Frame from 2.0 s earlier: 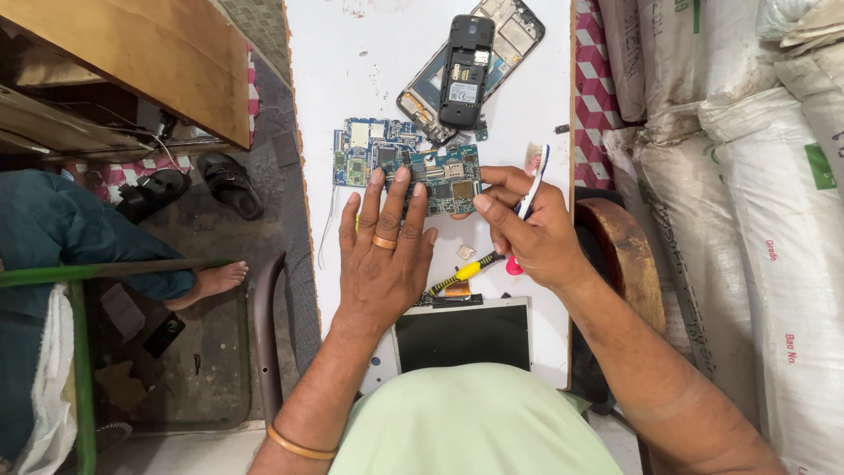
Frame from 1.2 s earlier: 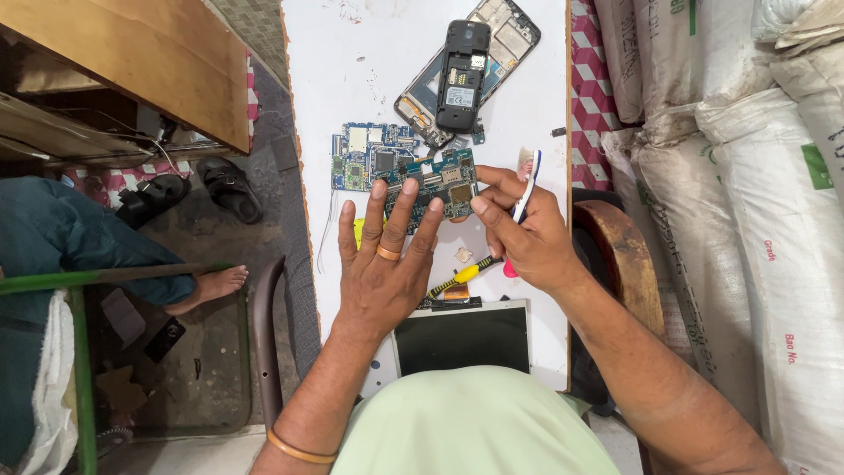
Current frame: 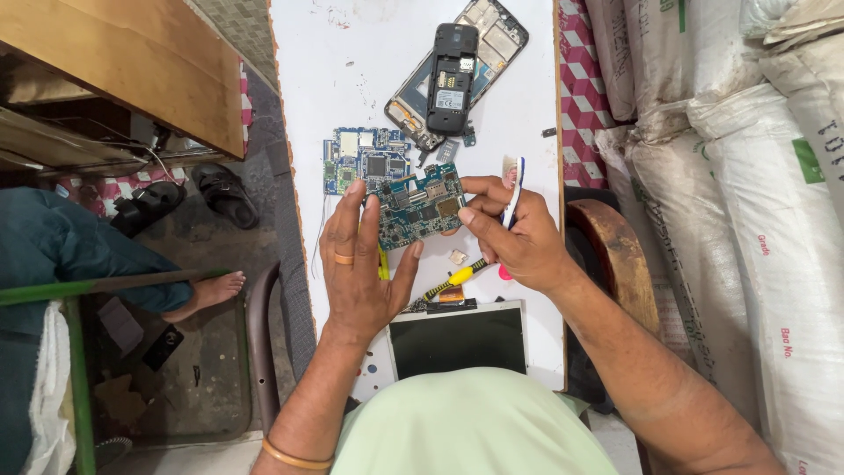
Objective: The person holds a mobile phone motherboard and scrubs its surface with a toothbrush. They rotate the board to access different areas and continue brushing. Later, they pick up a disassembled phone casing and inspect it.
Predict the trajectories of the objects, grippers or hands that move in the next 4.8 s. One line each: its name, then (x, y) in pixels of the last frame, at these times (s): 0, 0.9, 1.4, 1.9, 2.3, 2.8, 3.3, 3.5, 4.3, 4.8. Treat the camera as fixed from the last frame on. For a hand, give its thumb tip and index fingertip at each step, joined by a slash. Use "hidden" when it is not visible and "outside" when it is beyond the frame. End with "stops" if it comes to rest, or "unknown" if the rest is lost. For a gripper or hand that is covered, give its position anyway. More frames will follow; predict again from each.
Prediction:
teal phone motherboard: (417, 206) (416, 213) (435, 219) (444, 222) (429, 210) (427, 205) (436, 223) (434, 222) (432, 208) (404, 211)
left hand: (416, 246)/(375, 201) (413, 248)/(355, 203) (421, 250)/(396, 217) (433, 261)/(411, 229) (422, 253)/(379, 210) (384, 211)/(388, 187) (399, 225)/(399, 201) (395, 223)/(397, 199) (412, 232)/(405, 230) (374, 224)/(378, 227)
right hand: (466, 215)/(451, 187) (463, 217)/(453, 208) (452, 223)/(459, 211) (453, 218)/(460, 221) (453, 221)/(449, 224) (451, 223)/(449, 221) (453, 219)/(454, 228) (451, 220)/(449, 224) (457, 220)/(459, 196) (467, 213)/(458, 224)

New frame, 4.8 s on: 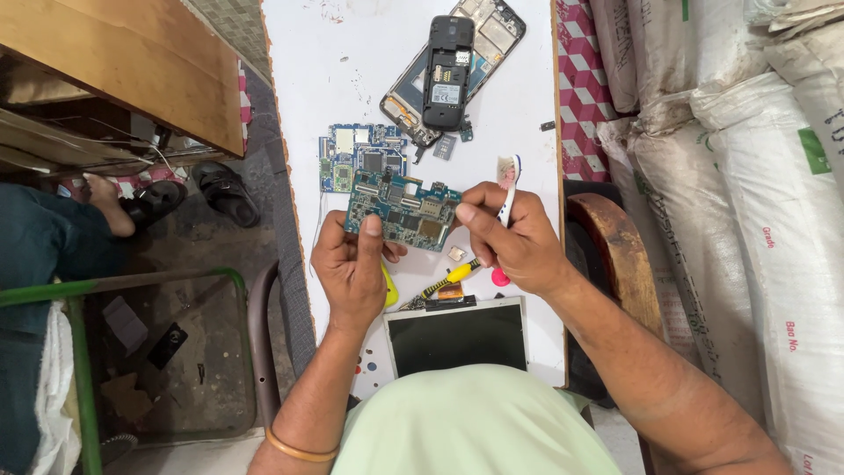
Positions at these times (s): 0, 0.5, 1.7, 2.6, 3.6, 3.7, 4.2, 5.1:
teal phone motherboard: (402, 211) (410, 204) (451, 192) (495, 133) (477, 145) (475, 144) (473, 150) (443, 197)
white, blue and pink toothbrush: (505, 214) (511, 205) (536, 198) (565, 175) (547, 178) (547, 178) (547, 179) (528, 197)
yellow and black screwdriver: (458, 273) (458, 273) (458, 273) (465, 269) outside outside hidden hidden
orange screwdriver: hidden hidden hidden (142, 372) (142, 372) (142, 372) (142, 372) (225, 249)
left hand: (372, 224)/(377, 227) (381, 221)/(387, 210) (425, 233)/(410, 252) (470, 278)/(460, 255) (13, 326)/outside outside outside (237, 235)/(229, 232)
right hand: (465, 212)/(457, 223) (473, 198)/(461, 205) (491, 194)/(493, 195) (535, 145)/(533, 154) (516, 154)/(514, 164) (516, 155)/(512, 164) (515, 157)/(511, 167) (473, 204)/(478, 169)

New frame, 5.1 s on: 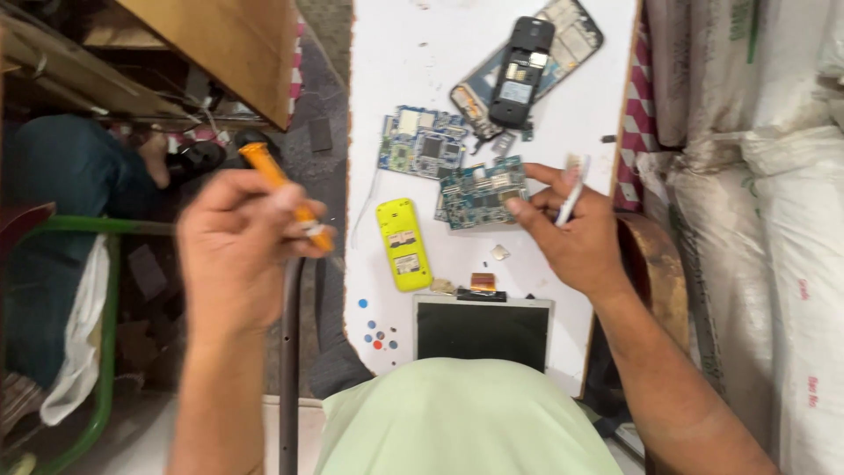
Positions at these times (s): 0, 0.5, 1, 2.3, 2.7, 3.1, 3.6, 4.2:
teal phone motherboard: (484, 194) (471, 235) (483, 224) (474, 238) stops
white, blue and pink toothbrush: (568, 207) (539, 213) (568, 213) (586, 203) (586, 205) (591, 205) (607, 201) (605, 201)
orange screwdriver: (290, 201) (448, 208) (509, 221) (554, 183) (551, 181) (551, 180) (567, 171) (563, 173)
left hand: (286, 195)/(278, 190) (445, 194)/(430, 198) (476, 244)/(482, 225) (459, 265)/(441, 233) (469, 281)/(455, 221) (456, 278)/(462, 222) (454, 275)/(464, 224) (484, 298)/(481, 280)
right hand: (513, 205)/(522, 173) (494, 218)/(508, 188) (522, 210)/(509, 206) (543, 193)/(535, 189) (530, 192)/(537, 173) (532, 193)/(569, 144) (548, 178)/(591, 128) (546, 181)/(588, 130)

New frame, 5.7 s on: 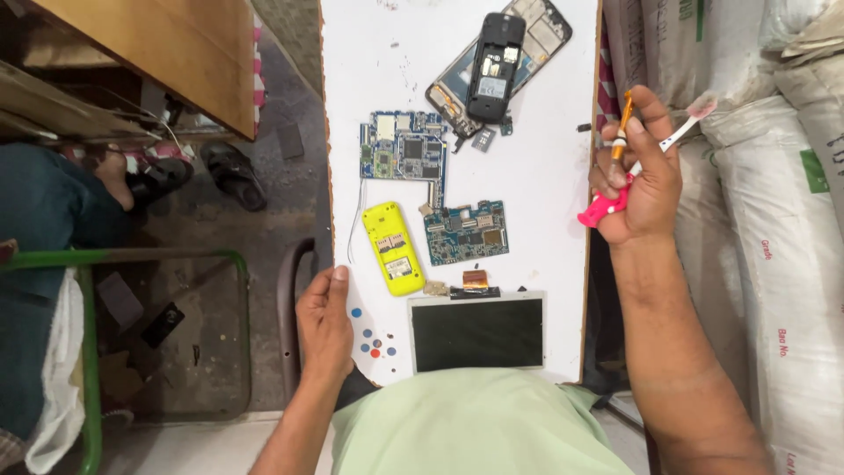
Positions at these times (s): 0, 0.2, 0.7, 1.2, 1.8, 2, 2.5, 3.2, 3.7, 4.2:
teal phone motherboard: (467, 232) (467, 232) (467, 232) (467, 232) (467, 232) (467, 232) (467, 232) (467, 232) (474, 230) (469, 146)
white, blue and pink toothbrush: (644, 164) (655, 163) (652, 171) (654, 177) (644, 158) (642, 157) (652, 165) (622, 170) (483, 265) (480, 163)
orange screwdriver: (621, 132) (649, 131) (618, 154) (617, 160) (605, 141) (602, 146) (616, 148) (585, 155) (479, 237) (476, 137)
black keypad phone body: (494, 67) (494, 67) (494, 67) (494, 67) (494, 67) (494, 67) (494, 67) (485, 79) (383, 182) (378, 207)
blue circuit board with wire: (402, 146) (402, 146) (402, 146) (402, 146) (402, 146) (402, 146) (402, 146) (402, 146) (402, 146) (394, 112)
left hand: (340, 273)/(357, 270) (339, 272)/(357, 271) (337, 277)/(352, 272) (338, 276)/(353, 272) (342, 272)/(357, 274) (343, 270)/(358, 275) (358, 249)/(328, 220) (482, 118)/(450, 87) (357, 210)/(393, 180) (400, 242)/(369, 201)
right hand: (635, 124)/(637, 97) (665, 123)/(662, 100) (628, 141)/(636, 114) (628, 146)/(634, 123) (610, 132)/(622, 110) (608, 129)/(621, 110) (620, 139)/(633, 112) (586, 146)/(590, 126) (480, 273)/(480, 254) (469, 181)/(471, 152)

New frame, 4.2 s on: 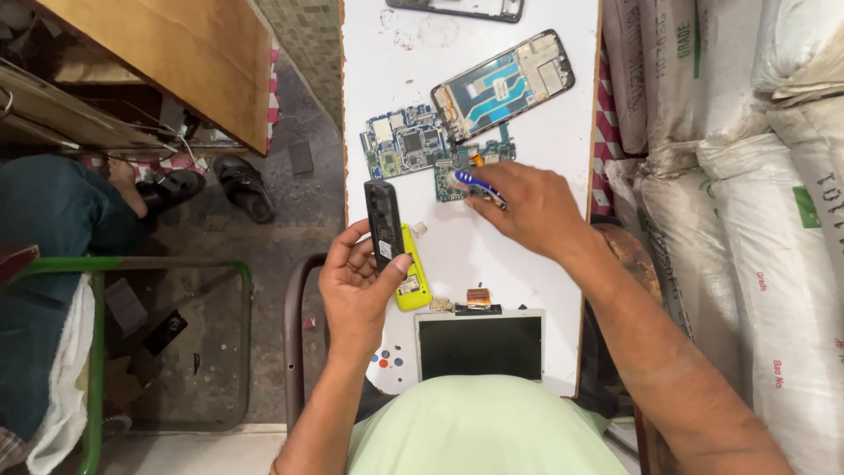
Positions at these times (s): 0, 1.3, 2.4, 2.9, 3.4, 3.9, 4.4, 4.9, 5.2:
white, blue and pink toothbrush: (483, 187) (523, 289) (418, 294) (410, 234) (498, 273) (529, 259) (544, 248) stops
orange screwdriver: (479, 164) (514, 264) (414, 253) (415, 200) (486, 238) (478, 285) stops
black keypad phone body: (385, 227) (396, 228) (351, 263) (348, 263) (423, 284) (484, 267) (495, 250) (474, 253) (473, 253)
yellow phone: (410, 270) (410, 270) (416, 241) (414, 190) stops
blue circuit board with wire: (402, 141) (406, 137) (406, 137) (413, 115) stops
left hand: (404, 261)/(376, 221) (400, 252)/(381, 222) (350, 282)/(335, 257) (353, 281)/(335, 256) (432, 306)/(403, 278) (479, 290)/(458, 259) (462, 291)/(441, 244) (462, 291)/(444, 243) (455, 293)/(442, 247)
right hand: (472, 205)/(474, 177) (502, 293)/(508, 277) (423, 293)/(412, 259) (411, 246)/(412, 211) (490, 278)/(483, 252) (496, 273)/(493, 255) (509, 250)/(507, 216) (505, 256)/(497, 215) (506, 261)/(498, 216)

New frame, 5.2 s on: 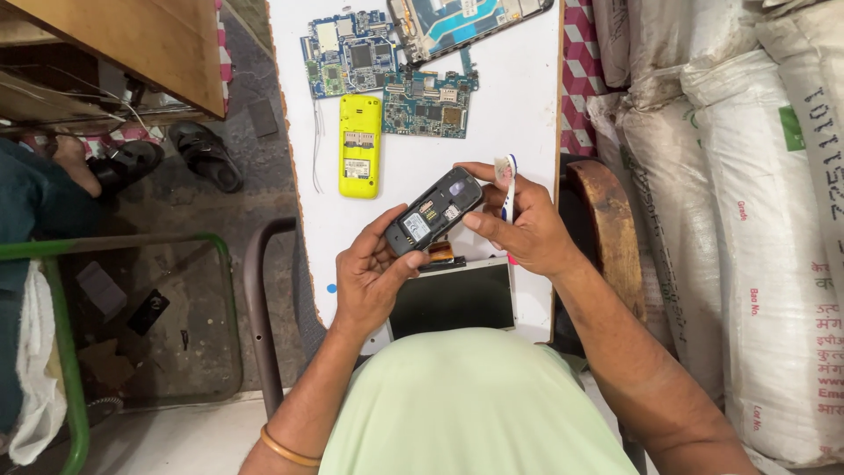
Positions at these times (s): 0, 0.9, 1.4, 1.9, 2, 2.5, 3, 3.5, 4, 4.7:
white, blue and pink toothbrush: (509, 207) (496, 205) (500, 201) (502, 201) (497, 204) (512, 194) (527, 185) (523, 185) (519, 187) (514, 186)
black keypad phone body: (434, 212) (452, 216) (451, 211) (453, 210) (451, 211) (402, 199) (390, 203) stops
black phone front cover with keypad: hidden hidden hidden hidden hidden (469, 194) (448, 187) stops
left hand: (420, 256)/(404, 209) (443, 264)/(430, 227) (441, 254)/(426, 214) (452, 251)/(437, 190) (443, 244)/(437, 190) (385, 225)/(397, 196) (374, 228)/(384, 199) (370, 224)/(386, 202) stops
right hand: (468, 218)/(460, 169) (451, 254)/(465, 174) (454, 246)/(465, 166) (461, 235)/(459, 160) (464, 227)/(459, 155) (471, 196)/(469, 137) (481, 183)/(486, 136) (479, 183)/(472, 160) (474, 188)/(470, 159) (480, 180)/(480, 135)

